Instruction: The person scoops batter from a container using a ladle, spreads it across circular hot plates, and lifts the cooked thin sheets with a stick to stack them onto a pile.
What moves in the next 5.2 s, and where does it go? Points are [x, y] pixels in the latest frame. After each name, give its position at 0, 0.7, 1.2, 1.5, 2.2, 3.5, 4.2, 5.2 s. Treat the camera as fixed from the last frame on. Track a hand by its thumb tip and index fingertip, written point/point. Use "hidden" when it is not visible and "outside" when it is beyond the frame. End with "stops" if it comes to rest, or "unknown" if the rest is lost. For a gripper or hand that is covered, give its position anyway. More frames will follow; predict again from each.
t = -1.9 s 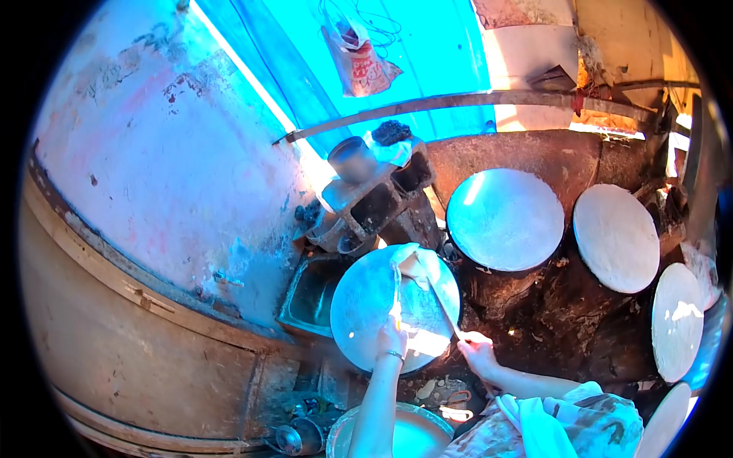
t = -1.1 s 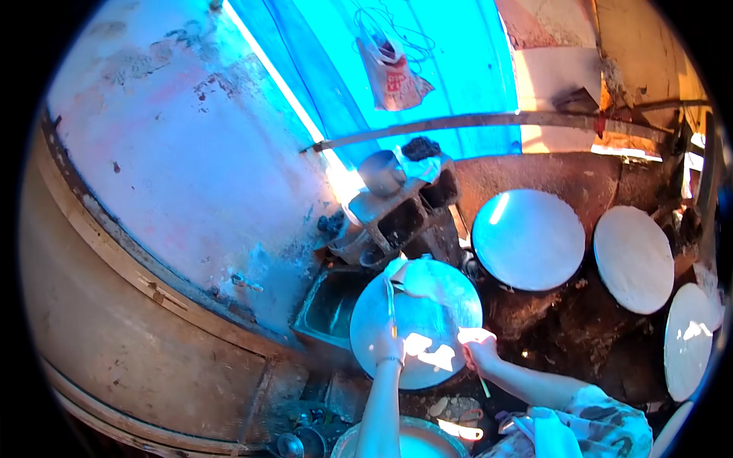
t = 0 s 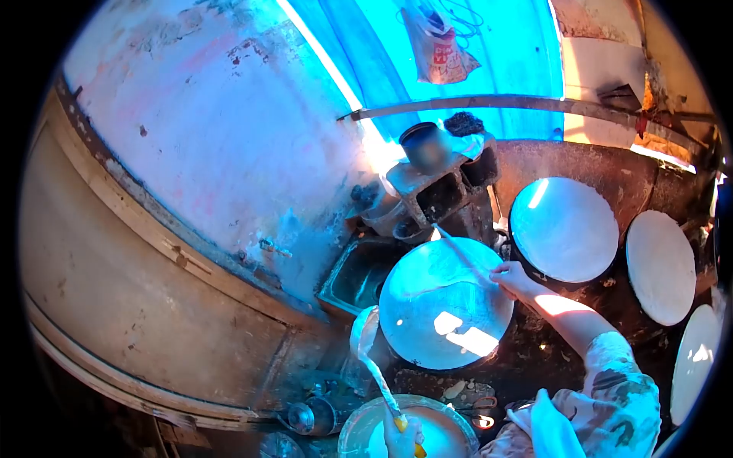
metal ladle with yellow handle: [377, 373] [346, 409] [344, 412] [350, 411] [351, 420] outside hidden hidden
long flat wooden stick: [470, 262] [461, 285] [441, 311] [444, 274] [476, 303] [450, 366] [482, 378] [519, 306]
left hand: [414, 418]/[399, 402] [394, 440]/[395, 432] [392, 444]/[395, 440] [396, 444]/[399, 442] [401, 457]/[385, 432] outside unknown
right hand: [486, 285]/[488, 282] [490, 283]/[488, 282] [478, 308]/[474, 308] [477, 271]/[476, 272] [511, 278]/[507, 280] [465, 397]/[464, 397] [487, 394]/[487, 398] [542, 331]/[537, 320]

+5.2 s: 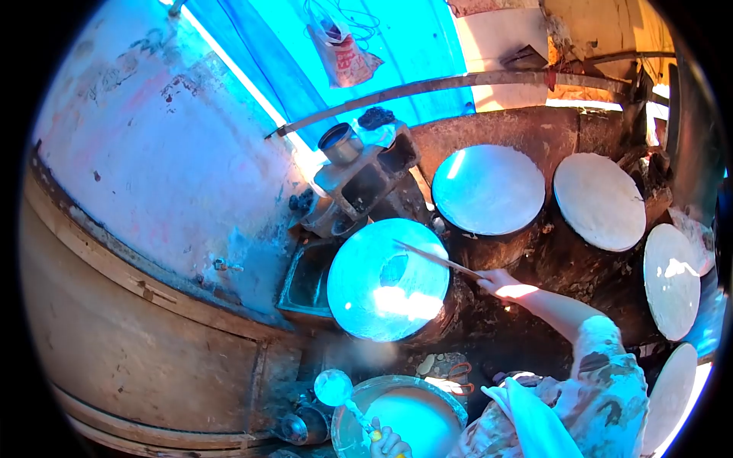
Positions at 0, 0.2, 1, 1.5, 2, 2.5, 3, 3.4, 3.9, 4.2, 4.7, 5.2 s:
metal ladle with yellow handle: hidden hidden hidden [359, 380] [401, 324] [365, 341] [355, 382] [364, 437] [366, 447] [362, 410] [529, 262] [563, 173]
long flat wooden stick: [451, 264] [423, 241] [453, 283] [434, 282] [422, 332] [382, 315] [417, 254] [428, 327] [463, 272] [466, 338] [629, 227] [636, 233]
right hand: [480, 282]/[474, 274] [440, 264]/[438, 259] [452, 298]/[451, 303] [454, 296]/[449, 293] [437, 340]/[430, 332] [418, 337]/[408, 330] [437, 259]/[427, 256] [451, 353]/[447, 345] [476, 289]/[477, 286] [481, 355]/[476, 345] [628, 249]/[631, 244] [633, 260]/[632, 255]

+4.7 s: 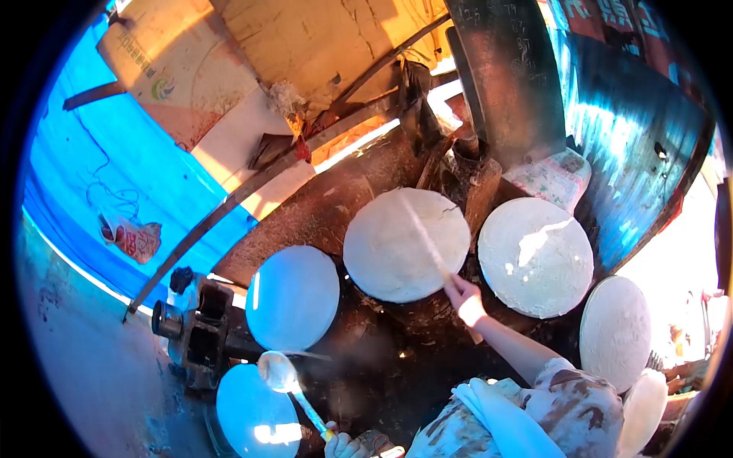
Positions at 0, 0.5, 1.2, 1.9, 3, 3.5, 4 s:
metal ladle with yellow handle: [302, 402] [292, 305] [409, 247] [418, 243] [383, 218] [369, 250] [377, 251]
long flat wooden stick: [439, 261] [444, 271] [483, 247] [454, 233] [456, 233] [456, 235] [467, 237]
left hand: [328, 434]/[330, 450] [315, 335]/[319, 330] [408, 279]/[417, 274] [427, 276]/[427, 270] [386, 250]/[391, 241] [374, 278]/[376, 269] [381, 281]/[383, 272]
right hand: [447, 287]/[451, 275] [453, 301]/[451, 293] [486, 287]/[487, 287] [462, 256]/[463, 252] [463, 262]/[464, 255] [462, 261]/[462, 260] [472, 266]/[474, 262]

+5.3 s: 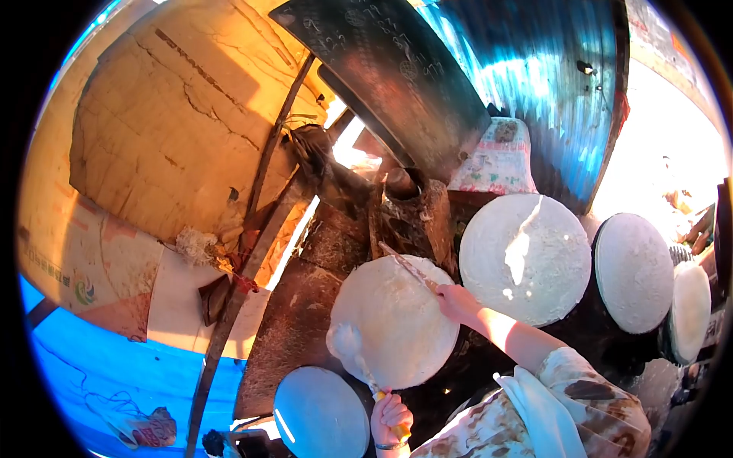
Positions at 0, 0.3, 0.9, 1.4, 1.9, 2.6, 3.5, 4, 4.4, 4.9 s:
metal ladle with yellow handle: [365, 371] [365, 371] [365, 391] [367, 419] [329, 425] [429, 442] [454, 446] [517, 394] [582, 361] [586, 411]
long flat wooden stick: [424, 279] [451, 292] [418, 321] [447, 299] [449, 352] [446, 323] [583, 297] [605, 313] [596, 322] [663, 331]
left hand: [386, 394]/[385, 391] [389, 395]/[389, 390] [387, 411]/[386, 409] [391, 436]/[388, 433] [354, 432]/[352, 444] [450, 454]/[454, 445] outside [524, 412]/[530, 426] [580, 394]/[590, 387] [582, 434]/[594, 425]
right hand: [440, 299]/[438, 295] [469, 316]/[467, 309] [446, 339]/[440, 334] [465, 326]/[460, 314] [473, 372]/[471, 361] [461, 333]/[457, 326] [585, 311]/[585, 296] [615, 344]/[611, 330] [610, 345]/[605, 334] [659, 364]/[657, 365]

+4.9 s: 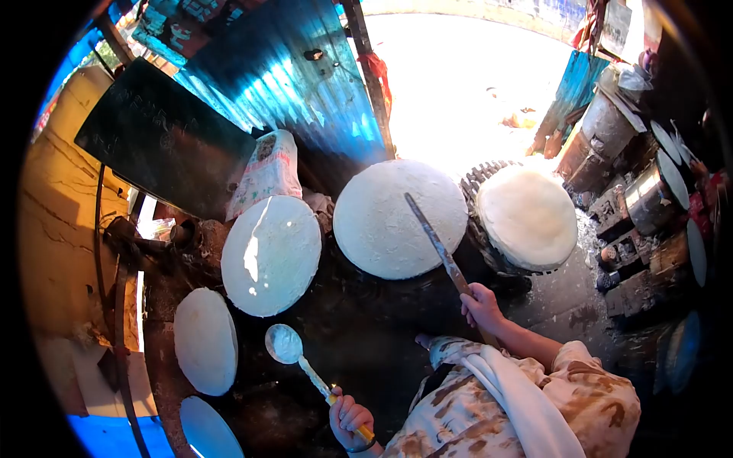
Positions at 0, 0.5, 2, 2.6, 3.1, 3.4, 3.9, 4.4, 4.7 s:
metal ladle with yellow handle: [314, 377] [438, 300] [424, 312] [390, 335] [397, 327] [400, 310] [402, 325] [355, 369] [291, 404]
long flat wooden stick: [447, 261] [506, 256] [433, 263] [452, 251] [445, 253] [434, 276] [440, 273] [479, 234] [425, 258]
left hand: [333, 401]/[335, 390] [457, 335]/[452, 328] [443, 347]/[448, 335] [412, 368]/[415, 358] [417, 357]/[420, 346] [419, 340]/[426, 327] [419, 348]/[425, 335] [370, 389]/[375, 377] [306, 421]/[303, 414]
right hand: [463, 296]/[463, 297] [514, 274]/[509, 267] [463, 285]/[460, 275] [470, 275]/[469, 266] [461, 279]/[460, 269] [457, 287]/[450, 278] [470, 292]/[465, 282] [495, 258]/[495, 246] [445, 288]/[445, 274]

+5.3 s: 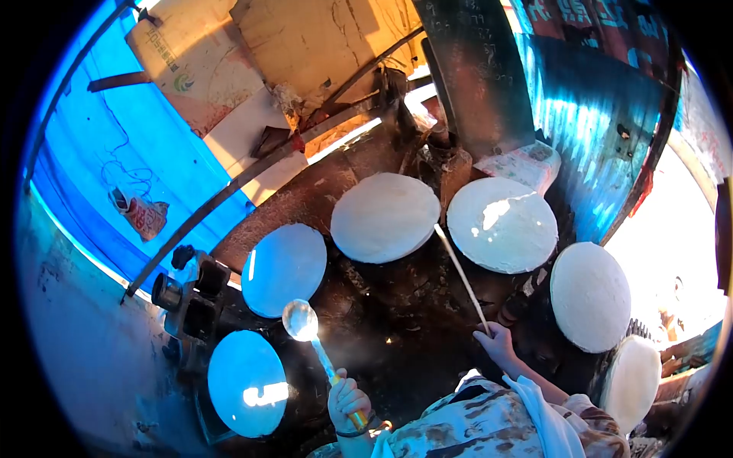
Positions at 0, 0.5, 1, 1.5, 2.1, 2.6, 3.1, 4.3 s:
metal ladle with yellow handle: [323, 360] [306, 359] [299, 348] [291, 350] [287, 372] [299, 357] [311, 332] [479, 257]
long flat wooden stick: [468, 290] [357, 264] [342, 238] [350, 257] [333, 258] [326, 236] [360, 131] [678, 323]
thin round cooked sheet: [385, 218] [385, 218] [378, 206] [378, 211] [383, 217] [378, 208] [395, 171] [619, 314]
left hand: [337, 382]/[341, 372] [328, 378]/[333, 382] [325, 364]/[327, 357] [313, 368]/[312, 358] [310, 387]/[310, 378] [324, 373]/[323, 360] [331, 351]/[332, 343] [485, 291]/[491, 290]
right hand: [475, 334]/[478, 325] [374, 268]/[368, 254] [371, 227]/[371, 226] [375, 239]/[375, 239] [348, 259]/[350, 250] [343, 230]/[344, 227] [390, 139]/[385, 128] [666, 331]/[670, 328]

